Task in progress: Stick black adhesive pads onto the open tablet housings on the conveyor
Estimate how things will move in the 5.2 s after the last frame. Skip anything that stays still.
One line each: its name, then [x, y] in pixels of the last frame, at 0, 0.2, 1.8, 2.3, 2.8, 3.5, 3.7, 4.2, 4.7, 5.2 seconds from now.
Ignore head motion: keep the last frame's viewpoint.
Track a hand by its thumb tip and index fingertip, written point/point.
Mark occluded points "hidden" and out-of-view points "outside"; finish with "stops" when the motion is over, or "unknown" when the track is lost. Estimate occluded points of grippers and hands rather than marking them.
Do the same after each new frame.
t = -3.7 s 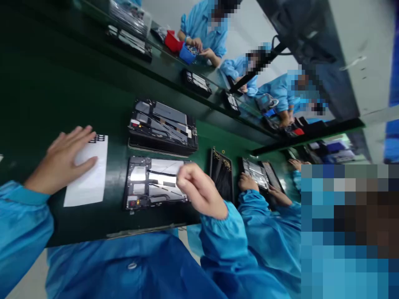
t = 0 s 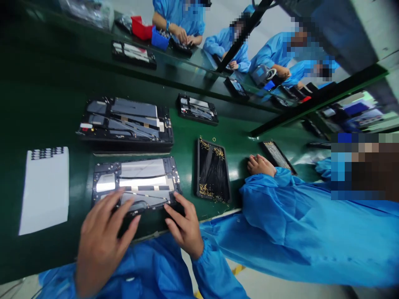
open tablet housing: [135, 186] [136, 188] [123, 125] stops
open tablet housing: [198, 109] [198, 109] [178, 103] [193, 82] [143, 209] [142, 199] stops
small black adhesive pad: hidden hidden hidden hidden hidden hidden [54, 162] [139, 217] [127, 228] [126, 228]
left hand: [135, 217]/[134, 198] [113, 220]/[96, 196] unknown
right hand: [172, 218]/[167, 204] [173, 208]/[182, 187] [265, 136]/[262, 147] [222, 94]/[217, 102] [173, 212]/[175, 202] [50, 166]/[53, 168] [53, 162]/[61, 165] [145, 220]/[140, 223] [133, 236]/[128, 235] [131, 235]/[128, 233]

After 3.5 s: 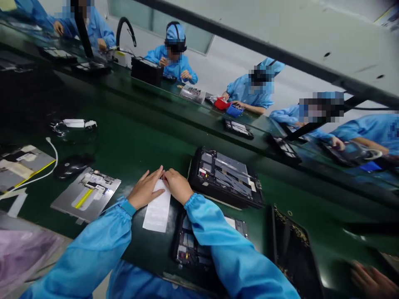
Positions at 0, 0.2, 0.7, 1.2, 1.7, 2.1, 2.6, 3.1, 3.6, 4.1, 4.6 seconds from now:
small black adhesive pad: hidden [165, 175] [241, 260] [212, 263] [209, 262] [212, 263] [214, 265] [215, 265] hidden hidden hidden
small black adhesive pad: hidden hidden hidden hidden hidden hidden hidden hidden hidden [159, 178] [170, 184]
left hand: [162, 189]/[163, 167] [164, 188]/[164, 166] [174, 196]/[173, 187] [207, 265]/[208, 259] [203, 261]/[206, 263] [205, 262]/[209, 267] [211, 264]/[212, 266] [210, 266]/[214, 265] [168, 217]/[170, 211] [161, 192]/[157, 164] [164, 192]/[159, 164]
right hand: [165, 178]/[164, 180] [166, 176]/[166, 179] [248, 267]/[244, 268] [217, 275]/[213, 271] [213, 272]/[210, 269] [217, 274]/[214, 268] [217, 273]/[215, 267] [220, 276]/[216, 266] [213, 290]/[207, 269] [163, 183]/[161, 182] [172, 186]/[171, 187]

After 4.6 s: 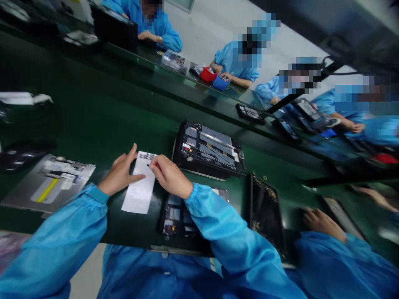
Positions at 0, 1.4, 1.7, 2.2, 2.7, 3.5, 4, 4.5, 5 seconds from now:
open tablet housing: [195, 213] [195, 213] [195, 213] [195, 213] [195, 213] [195, 213] [200, 209] [218, 217] [221, 141]
small black adhesive pad: [148, 165] [221, 233] [221, 232] [226, 235] [224, 233] hidden hidden hidden hidden
left hand: [144, 174]/[135, 145] [216, 237]/[216, 237] [218, 237]/[219, 237] [220, 237]/[220, 237] [219, 233]/[220, 235] [204, 233]/[209, 227] [182, 230]/[175, 203] [175, 228]/[184, 206] [187, 158]/[174, 124]
right hand: [151, 166]/[149, 168] [224, 239]/[221, 236] [223, 239]/[220, 236] [229, 241]/[227, 238] [228, 237]/[225, 234] [219, 249]/[219, 235] [228, 243]/[240, 226] [246, 248]/[261, 237] [235, 177]/[249, 163]

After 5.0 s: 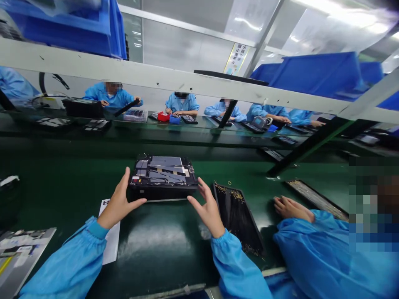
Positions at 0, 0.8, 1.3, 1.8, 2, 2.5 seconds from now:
open tablet housing: [164, 172] [156, 148] [144, 149] stops
stack of tablet housings: [164, 184] [156, 158] [146, 156] stops
left hand: [142, 194]/[127, 170] [141, 161]/[138, 158] [122, 197]/[123, 187] [104, 223]/[107, 215] [106, 224]/[109, 215] [101, 221]/[103, 217]
right hand: [190, 196]/[198, 180] [172, 173]/[174, 164] [162, 187]/[162, 185] [122, 209]/[118, 208] [119, 215]/[116, 213] [120, 211]/[120, 213]

